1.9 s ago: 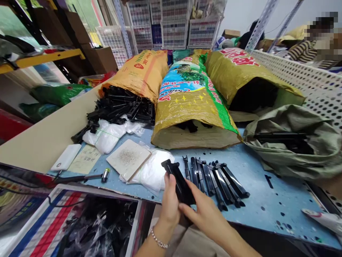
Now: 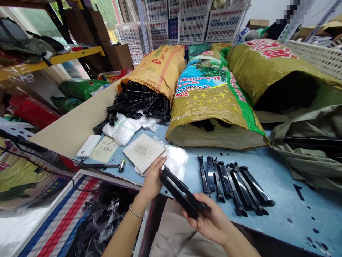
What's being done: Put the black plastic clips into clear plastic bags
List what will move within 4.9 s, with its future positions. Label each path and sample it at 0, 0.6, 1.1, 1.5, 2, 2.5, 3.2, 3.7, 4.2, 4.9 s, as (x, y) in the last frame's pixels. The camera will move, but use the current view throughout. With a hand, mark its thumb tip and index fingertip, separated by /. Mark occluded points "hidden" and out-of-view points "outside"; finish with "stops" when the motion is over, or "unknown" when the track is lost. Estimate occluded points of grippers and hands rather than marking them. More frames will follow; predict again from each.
bunch of black plastic clips: (182, 193) (163, 206) hidden hidden hidden hidden hidden hidden hidden hidden
bunch of black plastic clips: (208, 175) (208, 175) (199, 179) (211, 168) (183, 161) (182, 161) (181, 173) (176, 180) hidden hidden
bunch of black plastic clips: (222, 181) (222, 181) (222, 181) (222, 181) (222, 181) (222, 181) (222, 181) (222, 181) (220, 181) (201, 176)
clear plastic bag: (167, 168) (160, 198) hidden hidden hidden hidden hidden hidden hidden hidden
clear plastic bag: hidden hidden hidden (174, 167) (171, 174) (168, 169) (175, 167) (172, 173) hidden hidden
left hand: (161, 174)/(167, 158) (167, 235)/(175, 215) unknown
right hand: (195, 191)/(185, 200) (192, 212)/(179, 195) (211, 172)/(202, 174) (221, 182)/(216, 168) (188, 169)/(181, 166) (183, 167)/(179, 165) (180, 182)/(185, 168) (188, 212)/(180, 182) (225, 187)/(223, 176) (200, 184)/(196, 180)

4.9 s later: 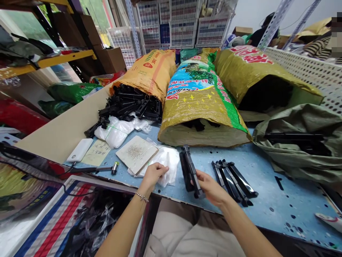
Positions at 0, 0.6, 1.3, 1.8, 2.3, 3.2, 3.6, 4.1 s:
bunch of black plastic clips: (190, 171) (191, 167) (178, 181) (167, 185) hidden hidden hidden hidden
bunch of black plastic clips: (227, 181) (227, 181) (227, 181) (227, 181) (217, 185) (168, 161) (173, 163) (173, 166)
clear plastic bag: (167, 168) (167, 168) (171, 170) (164, 178) hidden hidden hidden hidden
left hand: (169, 167)/(164, 173) (159, 170)/(165, 166) (167, 194)/(177, 172) (170, 219)/(181, 202) (150, 225)/(146, 232) (167, 171)/(161, 173) (158, 167)/(157, 165) (152, 168)/(160, 170)
right hand: (190, 180)/(187, 177) (190, 179)/(188, 177) (181, 187)/(181, 187) (182, 206)/(174, 192) (225, 193)/(221, 182) (169, 167)/(166, 168) (174, 169)/(173, 169) (172, 171)/(171, 171)

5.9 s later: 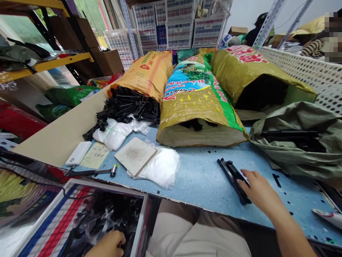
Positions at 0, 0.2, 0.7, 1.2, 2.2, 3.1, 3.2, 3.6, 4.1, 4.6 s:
bunch of black plastic clips: (234, 179) (232, 179) (197, 175) (177, 163) (171, 176) hidden hidden hidden hidden hidden
bunch of black plastic clips: hidden hidden hidden hidden hidden (194, 155) (188, 169) (194, 177) (205, 180) (210, 187)
bunch of black plastic clips: hidden hidden hidden hidden hidden hidden hidden hidden (189, 126) (188, 156)
left hand: (115, 253)/(124, 246) (147, 220)/(150, 222) (168, 169)/(167, 173) (156, 163)/(153, 170) (174, 208)/(182, 193) (181, 167)/(176, 157) (186, 159)/(177, 152) (198, 167)/(190, 158) (201, 168)/(195, 159) (190, 150)/(189, 149)
right hand: (237, 179)/(237, 172) (240, 185)/(240, 182) (199, 181)/(194, 181) (178, 169)/(178, 172) (179, 197)/(174, 188) (199, 167)/(197, 158) (197, 188)/(193, 174) (203, 165)/(202, 175) (195, 135)/(193, 135) (196, 164)/(194, 157)

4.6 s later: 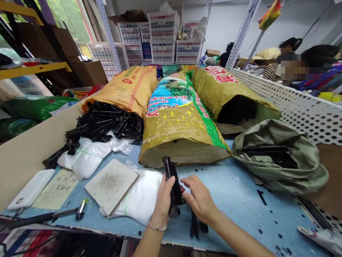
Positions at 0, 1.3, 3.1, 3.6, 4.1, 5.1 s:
bunch of black plastic clips: (173, 185) (188, 193) (188, 193) (188, 193) (188, 193) hidden
bunch of black plastic clips: hidden hidden (186, 225) (173, 211) (162, 192) (188, 204)
left hand: (174, 176)/(174, 173) (180, 195)/(177, 182) unknown
right hand: (182, 194)/(179, 183) (194, 142)/(193, 145) (185, 244)/(183, 238) (176, 231)/(180, 220) (175, 209)/(179, 224) (170, 147)/(170, 151)

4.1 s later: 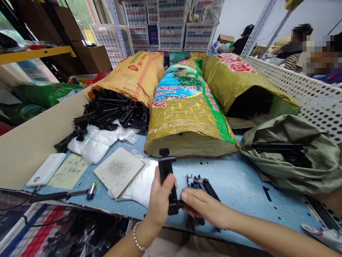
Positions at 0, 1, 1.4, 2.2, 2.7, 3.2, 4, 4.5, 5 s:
bunch of black plastic clips: (169, 182) (192, 195) hidden hidden hidden hidden hidden hidden hidden
bunch of black plastic clips: hidden hidden (175, 180) (174, 194) (186, 202) (188, 193) stops
bunch of black plastic clips: hidden hidden (183, 148) (183, 148) (183, 148) (173, 157) (182, 221) (169, 205) (176, 205)
right hand: (181, 199)/(184, 213) (176, 139)/(176, 143) (185, 204)/(185, 203) (180, 223)/(186, 213) (191, 144)/(188, 145) (172, 162)/(175, 155) (188, 189)/(189, 189) (204, 207)/(203, 206) (200, 202)/(198, 184)

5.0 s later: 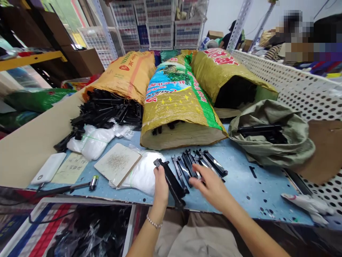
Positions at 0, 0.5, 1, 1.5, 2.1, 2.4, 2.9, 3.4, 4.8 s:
bunch of black plastic clips: (169, 182) (176, 180) (154, 166) (158, 165) (156, 180) (149, 188) (108, 241) hidden hidden
clear plastic bag: hidden (153, 172) (148, 178) (147, 173) (151, 173) (146, 180) (114, 227) hidden hidden
clear plastic bag: hidden hidden hidden hidden hidden (165, 178) (147, 185) (148, 186) (149, 172)
right hand: (192, 179)/(190, 166) (177, 191)/(174, 186) (160, 174)/(155, 175) (161, 172)/(158, 173) (163, 181)/(158, 195) (155, 216)/(152, 195) (154, 202)/(148, 190) (140, 179)/(136, 175) (189, 178)/(183, 168)

